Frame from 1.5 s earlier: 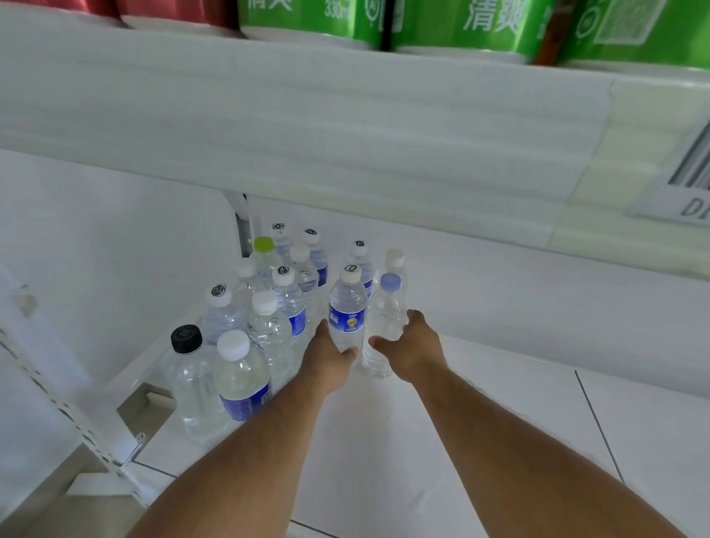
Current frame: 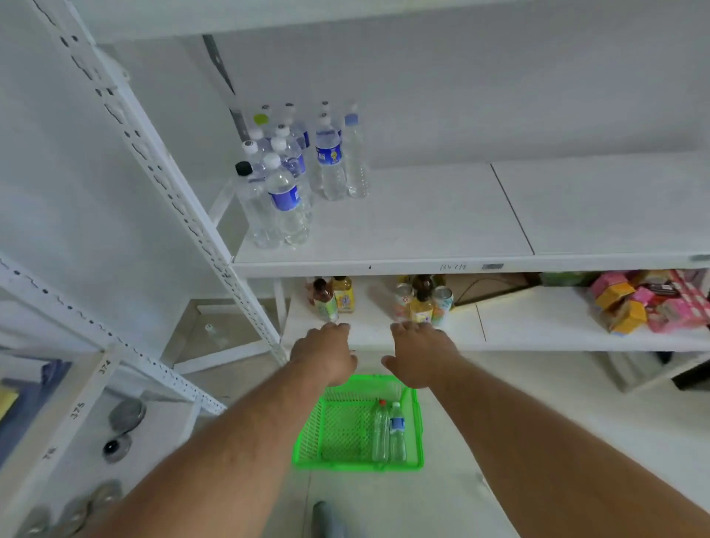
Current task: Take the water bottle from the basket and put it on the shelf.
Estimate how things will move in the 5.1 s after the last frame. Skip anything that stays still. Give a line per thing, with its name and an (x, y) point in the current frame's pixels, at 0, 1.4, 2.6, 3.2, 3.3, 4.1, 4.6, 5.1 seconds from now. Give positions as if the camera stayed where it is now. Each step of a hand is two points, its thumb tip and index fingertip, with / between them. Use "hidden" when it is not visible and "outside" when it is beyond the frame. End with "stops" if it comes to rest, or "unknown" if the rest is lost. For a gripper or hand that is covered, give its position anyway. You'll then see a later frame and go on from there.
unlabelled water bottle with red cap: (380, 432) (380, 428) (354, 417) (305, 355) (288, 344) (311, 254) (330, 216) (323, 181)
blue-label water bottle with white cap: (397, 433) (391, 425) (374, 409) (333, 327) (317, 316) (381, 221) (391, 176) (362, 158)
left hand: (356, 356)/(346, 321) (382, 440)/(371, 428) (359, 431)/(353, 422) (314, 383)/(305, 360) (298, 375)/(290, 348) (331, 295)/(311, 259) (349, 246)/(327, 220) (340, 210)/(322, 188)
right hand: (382, 355)/(397, 330) (390, 428)/(394, 425) (369, 403)/(376, 404) (331, 328)/(348, 312) (315, 313)/(335, 294) (367, 209)/(389, 185) (376, 177)/(392, 161) (353, 155)/(367, 147)

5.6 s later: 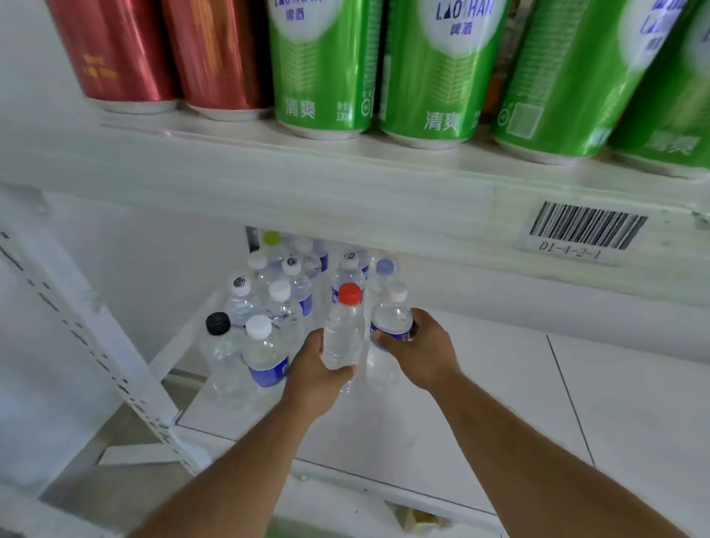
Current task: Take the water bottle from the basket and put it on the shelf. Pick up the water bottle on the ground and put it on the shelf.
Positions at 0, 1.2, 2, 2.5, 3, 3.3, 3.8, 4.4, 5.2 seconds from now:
unlabelled water bottle with red cap: (344, 333) (341, 318) stops
blue-label water bottle with white cap: (389, 333) (377, 325) stops
left hand: (357, 367)/(337, 334) (353, 344)/(328, 314) (340, 427)/(337, 382) outside/(356, 504) outside outside outside outside outside
right hand: (375, 334)/(393, 320) (367, 346)/(386, 322) (370, 413)/(396, 383) outside outside outside outside outside outside

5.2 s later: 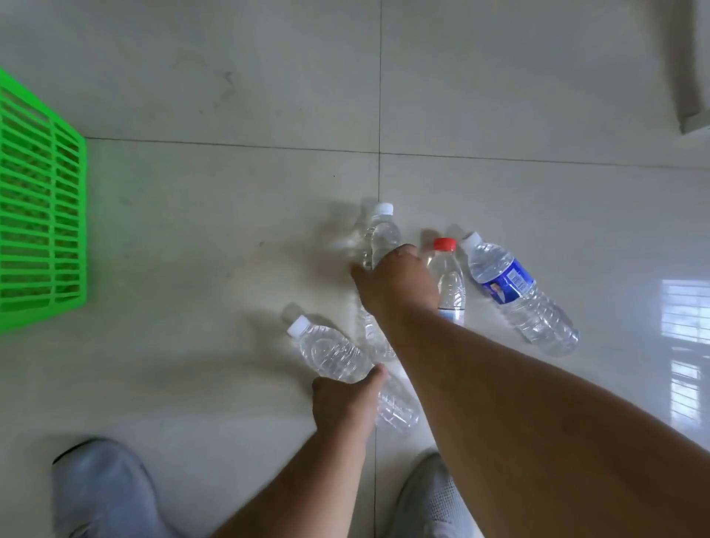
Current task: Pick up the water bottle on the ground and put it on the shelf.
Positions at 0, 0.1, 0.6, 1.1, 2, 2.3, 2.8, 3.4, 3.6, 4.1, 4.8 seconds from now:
unlabelled water bottle with white cap: (353, 372) (353, 374) outside hidden hidden hidden hidden hidden hidden hidden hidden
tall unlabelled water bottle with white cap: (379, 277) (381, 277) (409, 167) hidden hidden hidden hidden hidden hidden hidden hidden
left hand: (387, 361)/(351, 379) (382, 367)/(352, 376) outside unknown
right hand: (358, 263)/(399, 261) (358, 259)/(394, 260) outside/(478, 53) unknown

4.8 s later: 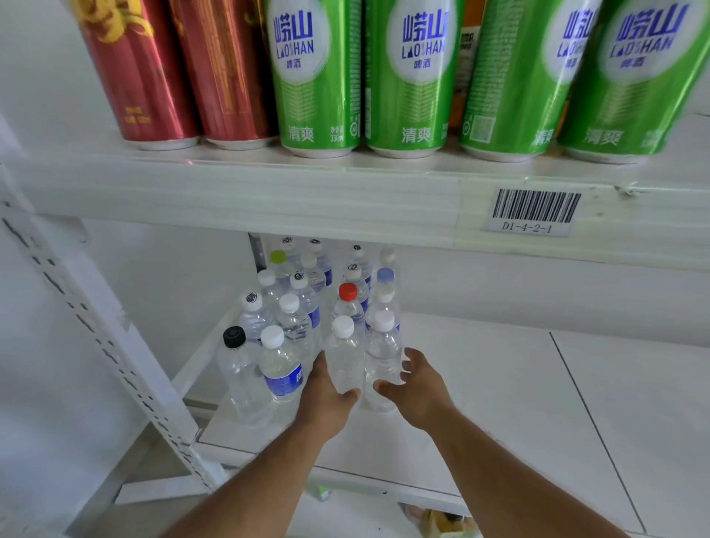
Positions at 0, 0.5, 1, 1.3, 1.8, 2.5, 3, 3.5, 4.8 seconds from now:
left hand: (361, 390)/(334, 346) (359, 444)/(344, 391) outside/(415, 534) outside unknown
right hand: (374, 383)/(403, 349) (394, 428)/(421, 393) outside outside unknown

